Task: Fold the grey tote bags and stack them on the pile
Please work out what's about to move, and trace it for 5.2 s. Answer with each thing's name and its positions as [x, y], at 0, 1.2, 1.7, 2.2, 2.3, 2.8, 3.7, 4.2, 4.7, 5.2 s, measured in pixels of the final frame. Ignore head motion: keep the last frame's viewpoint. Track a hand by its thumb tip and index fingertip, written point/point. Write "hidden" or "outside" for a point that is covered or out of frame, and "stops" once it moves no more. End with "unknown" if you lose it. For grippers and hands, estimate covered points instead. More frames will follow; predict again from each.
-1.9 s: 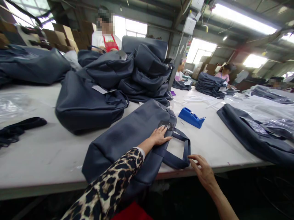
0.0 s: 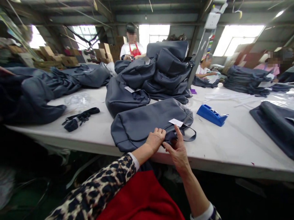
grey tote bag with plastic-covered patch: [149, 125] [141, 113] [138, 111] [140, 112] [140, 112] [138, 113] [136, 118] [139, 117] [165, 132] [162, 131]
left hand: [161, 136]/[164, 134] [141, 107]/[154, 98] [140, 104]/[152, 93] [140, 104]/[153, 94] [139, 103]/[152, 94] [138, 98]/[146, 89] [129, 97]/[136, 92] [138, 98]/[137, 95] [153, 105]/[150, 104] [148, 127]/[149, 118]
right hand: [165, 143]/[177, 126] [163, 134]/[163, 130] [157, 112]/[156, 112] [153, 110]/[154, 108] [157, 115]/[158, 114] [153, 118]/[153, 117] [153, 116]/[153, 114] [161, 111]/[160, 112] [178, 102]/[182, 107] [164, 113]/[167, 113]

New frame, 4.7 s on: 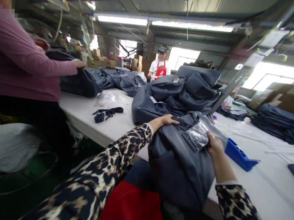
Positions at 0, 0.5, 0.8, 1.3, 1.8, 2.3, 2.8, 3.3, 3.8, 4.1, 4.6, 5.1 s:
grey tote bag with plastic-covered patch: [184, 156] [180, 154] [181, 153] [180, 146] [180, 148] [180, 145] [177, 141] [176, 143] [181, 145] [183, 147] [175, 148] [174, 148]
left hand: [180, 125]/[175, 122] [168, 144]/[170, 135] [161, 172]/[169, 150] [165, 153]/[168, 136] [158, 159]/[163, 153] [147, 167]/[158, 153] [141, 150]/[146, 149] [140, 154]/[133, 141] [146, 152]/[146, 139] [144, 146]/[145, 147] [145, 149]/[144, 139] [144, 150]/[145, 139]
right hand: [206, 130]/[208, 136] [187, 135]/[188, 136] [180, 185]/[179, 159] [177, 167]/[175, 153] [170, 180]/[170, 163] [172, 178]/[167, 168] [156, 162]/[154, 152] [153, 162]/[150, 154] [156, 163]/[153, 157] [153, 160]/[150, 157] [151, 127]/[150, 127] [142, 128]/[144, 131]

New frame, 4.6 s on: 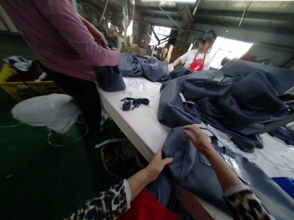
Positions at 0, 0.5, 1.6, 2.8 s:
grey tote bag with plastic-covered patch: [221, 177] [212, 172] [221, 170] [218, 172]
left hand: [175, 160]/[172, 145] [174, 161]/[173, 145] [172, 149]/[170, 145] [182, 162]/[186, 152]
right hand: [184, 134]/[181, 132] [168, 129]/[169, 132] [176, 151]/[177, 139] outside/[283, 218]

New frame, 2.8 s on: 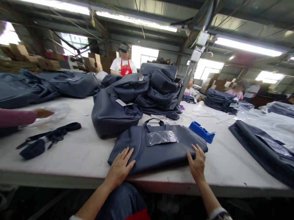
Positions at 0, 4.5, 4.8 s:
grey tote bag with white tags: [115, 113] [153, 145] [152, 142]
left hand: [133, 161]/[133, 149] [118, 136]/[117, 132] [122, 140]/[122, 132]
right hand: [188, 152]/[191, 146] [173, 142]/[173, 140] [172, 142]/[173, 141]

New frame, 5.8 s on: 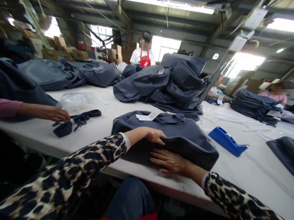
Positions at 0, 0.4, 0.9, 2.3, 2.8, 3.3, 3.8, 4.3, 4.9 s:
grey tote bag with white tags: [163, 139] [163, 140] [157, 139] [165, 142] [160, 140] [157, 137] [152, 137] [147, 136] [147, 138]
left hand: [164, 146]/[167, 147] [157, 155]/[167, 149] [154, 155]/[166, 151] [136, 147]/[140, 143] [121, 145]/[113, 129] [116, 140]/[113, 140] [114, 144]/[109, 141] [109, 151]/[102, 144] [112, 148]/[111, 144]
right hand: [161, 174]/[151, 161] [166, 174]/[159, 159] [198, 166]/[190, 153] [166, 161]/[158, 147] [154, 154]/[147, 146] [155, 163]/[144, 157] [149, 170]/[140, 158] [137, 154]/[133, 150] [137, 160]/[128, 156]

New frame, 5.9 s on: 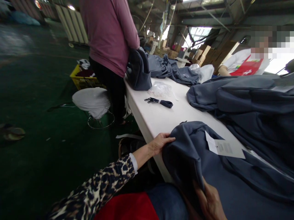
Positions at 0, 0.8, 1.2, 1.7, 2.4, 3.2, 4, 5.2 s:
grey tote bag with white tags: [225, 174] [221, 175] [222, 176] [224, 179] [226, 183] outside [222, 195] [213, 181]
left hand: [177, 140]/[177, 139] [170, 145]/[169, 141] [170, 151]/[169, 148] [163, 148]/[162, 147] [178, 169]/[164, 156] [184, 174]/[176, 162] outside outside
right hand: [195, 183]/[188, 175] [192, 184]/[186, 174] [191, 184]/[185, 172] [190, 185]/[180, 166] [179, 184]/[173, 168] outside/[209, 191] outside outside

